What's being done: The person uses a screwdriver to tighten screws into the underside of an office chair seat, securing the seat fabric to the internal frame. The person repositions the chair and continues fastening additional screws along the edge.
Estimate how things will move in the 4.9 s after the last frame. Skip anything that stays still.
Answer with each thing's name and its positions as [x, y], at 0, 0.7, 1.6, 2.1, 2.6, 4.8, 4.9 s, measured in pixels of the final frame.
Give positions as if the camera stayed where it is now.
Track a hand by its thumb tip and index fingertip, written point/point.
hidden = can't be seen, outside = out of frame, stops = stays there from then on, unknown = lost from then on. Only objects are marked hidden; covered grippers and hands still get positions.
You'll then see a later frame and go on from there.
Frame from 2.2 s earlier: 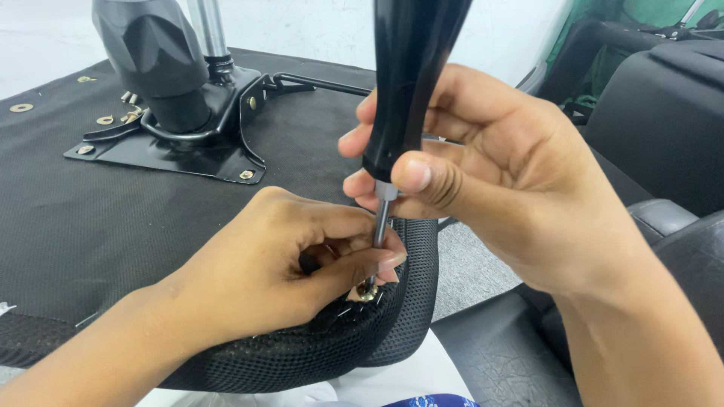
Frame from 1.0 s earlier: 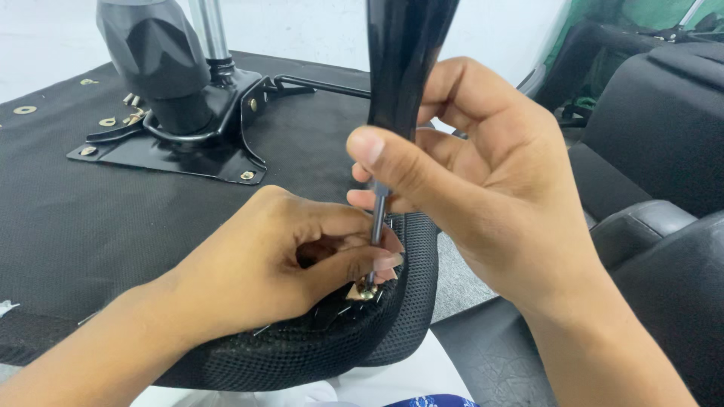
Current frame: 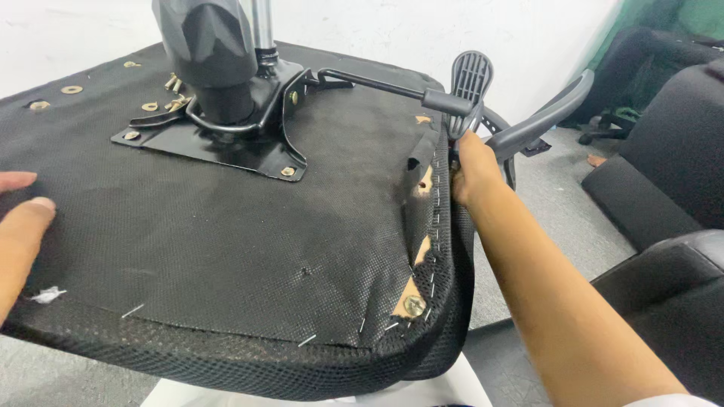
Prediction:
black-handled screwdriver: [462, 175] [459, 195] [492, 153] [517, 116] [518, 119] [549, 181] [556, 175]
black office chair seat: [232, 181] [240, 187] [267, 186] [271, 183] [281, 203] [250, 209] [259, 202]
left hand: [40, 204]/[33, 189] [52, 198]/[47, 176] [72, 258]/[83, 296] [63, 276]/[70, 306] [58, 325]/[62, 350] unknown
right hand: [452, 125]/[440, 134] [445, 132]/[451, 134] [488, 129]/[487, 134] [488, 87]/[484, 98] [485, 90]/[480, 102] [510, 145]/[505, 150] [510, 143]/[509, 149]

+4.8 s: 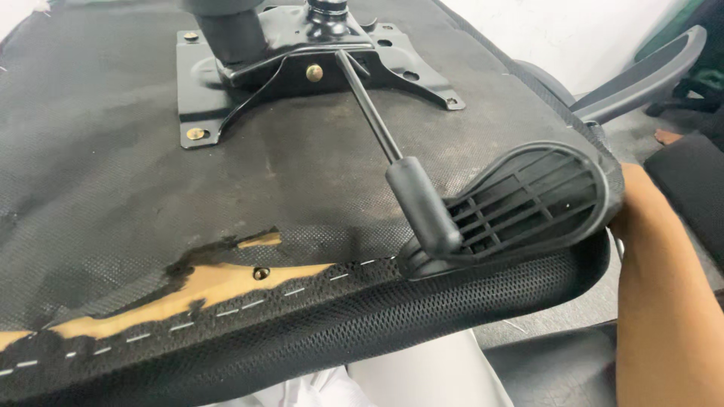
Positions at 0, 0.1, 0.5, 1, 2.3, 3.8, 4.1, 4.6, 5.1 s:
black-handled screwdriver: [618, 232] [630, 228] [666, 82] outside hidden outside outside outside outside
black office chair seat: [277, 153] [287, 148] [274, 141] [265, 142] [234, 143] stops
right hand: [584, 171]/[576, 176] [585, 169]/[580, 176] [602, 26]/[615, 40] outside unknown

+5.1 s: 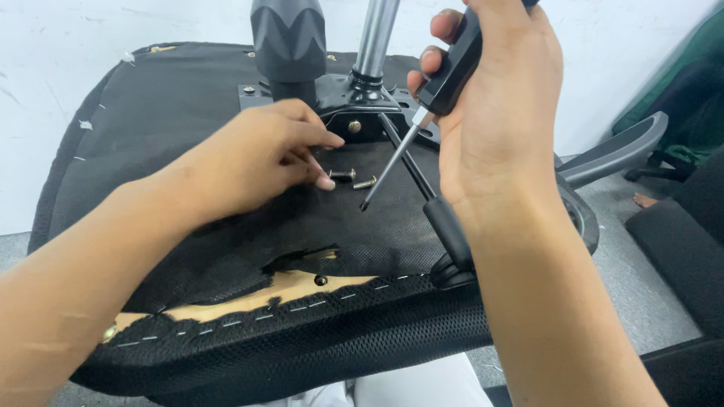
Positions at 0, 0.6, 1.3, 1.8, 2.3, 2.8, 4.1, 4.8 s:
black-handled screwdriver: [446, 81] [396, 105] [397, 99] [395, 108] [394, 108] [411, 112] [345, 234] [347, 237]
silver screw: [320, 173] [329, 240] [309, 264] [310, 257] [297, 221] [294, 246] [299, 243] [315, 250]
left hand: [316, 170]/[336, 155] [314, 236]/[336, 232] [305, 279]/[304, 267] [302, 258]/[322, 250] [296, 227]/[304, 221] [297, 241]/[297, 242] [289, 251]/[305, 238] [293, 251]/[306, 247]
right hand: outside [390, 40]/[389, 38] [390, 66]/[378, 89] [392, 80]/[374, 98] [396, 80]/[375, 100] [407, 80]/[392, 90] [284, 303]/[356, 230] [291, 330]/[360, 221]

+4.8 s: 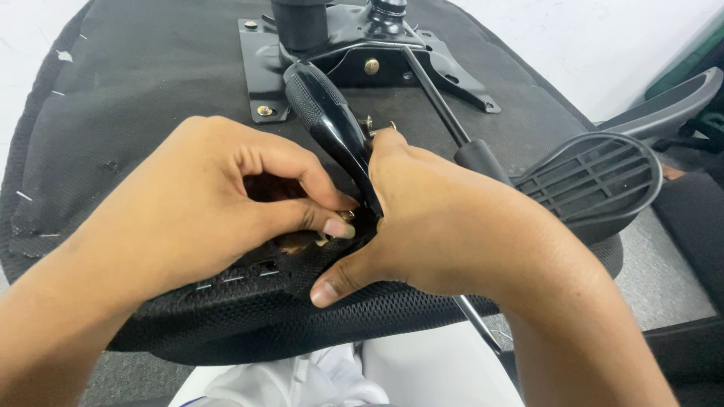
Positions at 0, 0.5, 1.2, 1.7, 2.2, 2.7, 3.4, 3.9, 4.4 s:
black-handled screwdriver: [379, 203] [374, 201] [409, 134] [432, 33] [409, 42] [393, 28] [378, 35] [394, 35] [398, 43]
silver screw: [344, 217] [336, 223] [343, 232] [336, 240] [344, 240] [355, 247] [352, 240] stops
left hand: [319, 217]/[334, 213] [321, 230]/[337, 217] [330, 244]/[335, 235] [331, 258]/[336, 239] [331, 251]/[334, 233] [345, 251]/[342, 237] [342, 248]/[342, 240] [347, 241]/[355, 229] [338, 242]/[345, 225]
right hand: [318, 304]/[392, 185] [321, 305]/[378, 186] [335, 135]/[368, 141] outside outside outside [348, 45]/outside [355, 130]/[359, 67] [363, 125]/[383, 64]

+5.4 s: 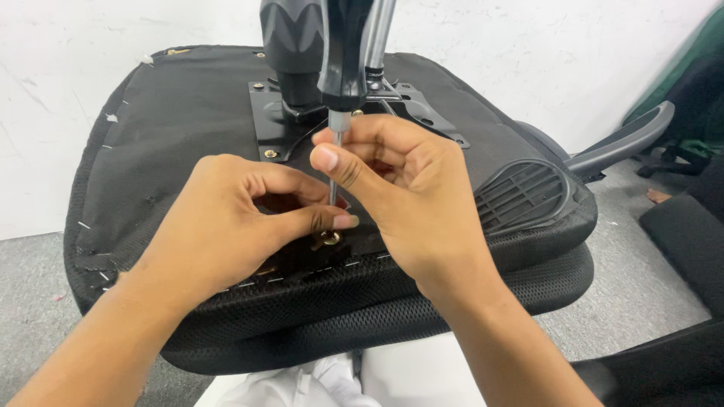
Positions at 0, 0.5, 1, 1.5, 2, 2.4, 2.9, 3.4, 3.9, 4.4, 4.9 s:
black-handled screwdriver: [343, 81] [351, 85] [344, 81] [357, 84] [338, 82] [326, 89] [342, 87] [349, 90] [334, 93] [331, 95] [338, 100]
silver screw: [331, 237] [324, 237] [325, 237] [326, 238] [325, 240] [323, 242] [320, 246] [324, 245] [323, 245] [331, 243] [322, 248]
left hand: [330, 221]/[330, 212] [326, 216]/[334, 209] [337, 224]/[332, 207] [334, 221]/[330, 212] [330, 231]/[339, 222] [330, 233]/[326, 219] [322, 236]/[337, 215] [335, 212]/[340, 199] [331, 214]/[343, 203] [341, 212]/[332, 211] [332, 214]/[345, 211]
right hand: [324, 155]/[318, 145] [326, 167]/[318, 156] [321, 167]/[321, 158] [320, 165]/[317, 156] [315, 164]/[312, 153] [306, 167]/[316, 153] [335, 129]/[327, 108] [325, 138]/[350, 94] [330, 115]/[321, 79] [307, 128]/[347, 91] [328, 91]/[329, 81]

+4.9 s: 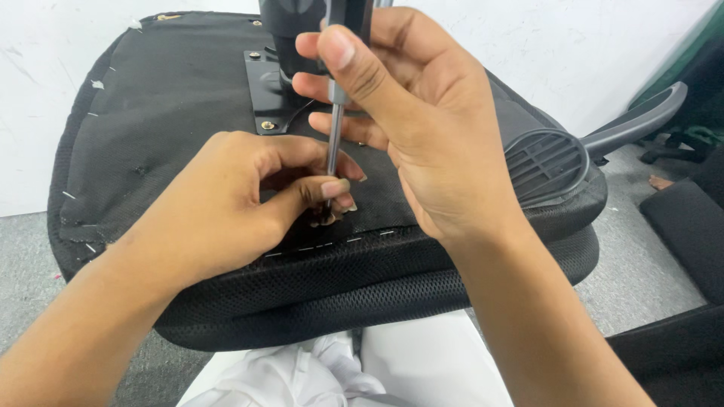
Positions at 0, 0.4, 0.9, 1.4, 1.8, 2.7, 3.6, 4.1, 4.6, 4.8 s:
black-handled screwdriver: [344, 51] [345, 43] [344, 54] [355, 58] [371, 72] [340, 57] [335, 64] [350, 60] [347, 68] [345, 58]
silver screw: [327, 218] [334, 218] [328, 213] [331, 214] [336, 208] [332, 219] [335, 217] [340, 216] stops
left hand: [337, 186]/[350, 184] [345, 183]/[335, 174] [346, 187]/[352, 168] [340, 176]/[348, 162] [347, 187]/[357, 174] [342, 171]/[357, 160] [350, 181]/[352, 164] [351, 174]/[352, 156] [356, 185]/[352, 182] [353, 181]/[349, 166]
right hand: [333, 35]/[334, 32] [328, 31]/[348, 44] [341, 65]/[346, 43] [353, 39]/[315, 2] [364, 112]/[341, 53] [340, 59]/[339, 14] [342, 91]/[338, 28] [370, 43]/[315, 0] [328, 97]/[334, 30] [328, 74]/[314, 16]

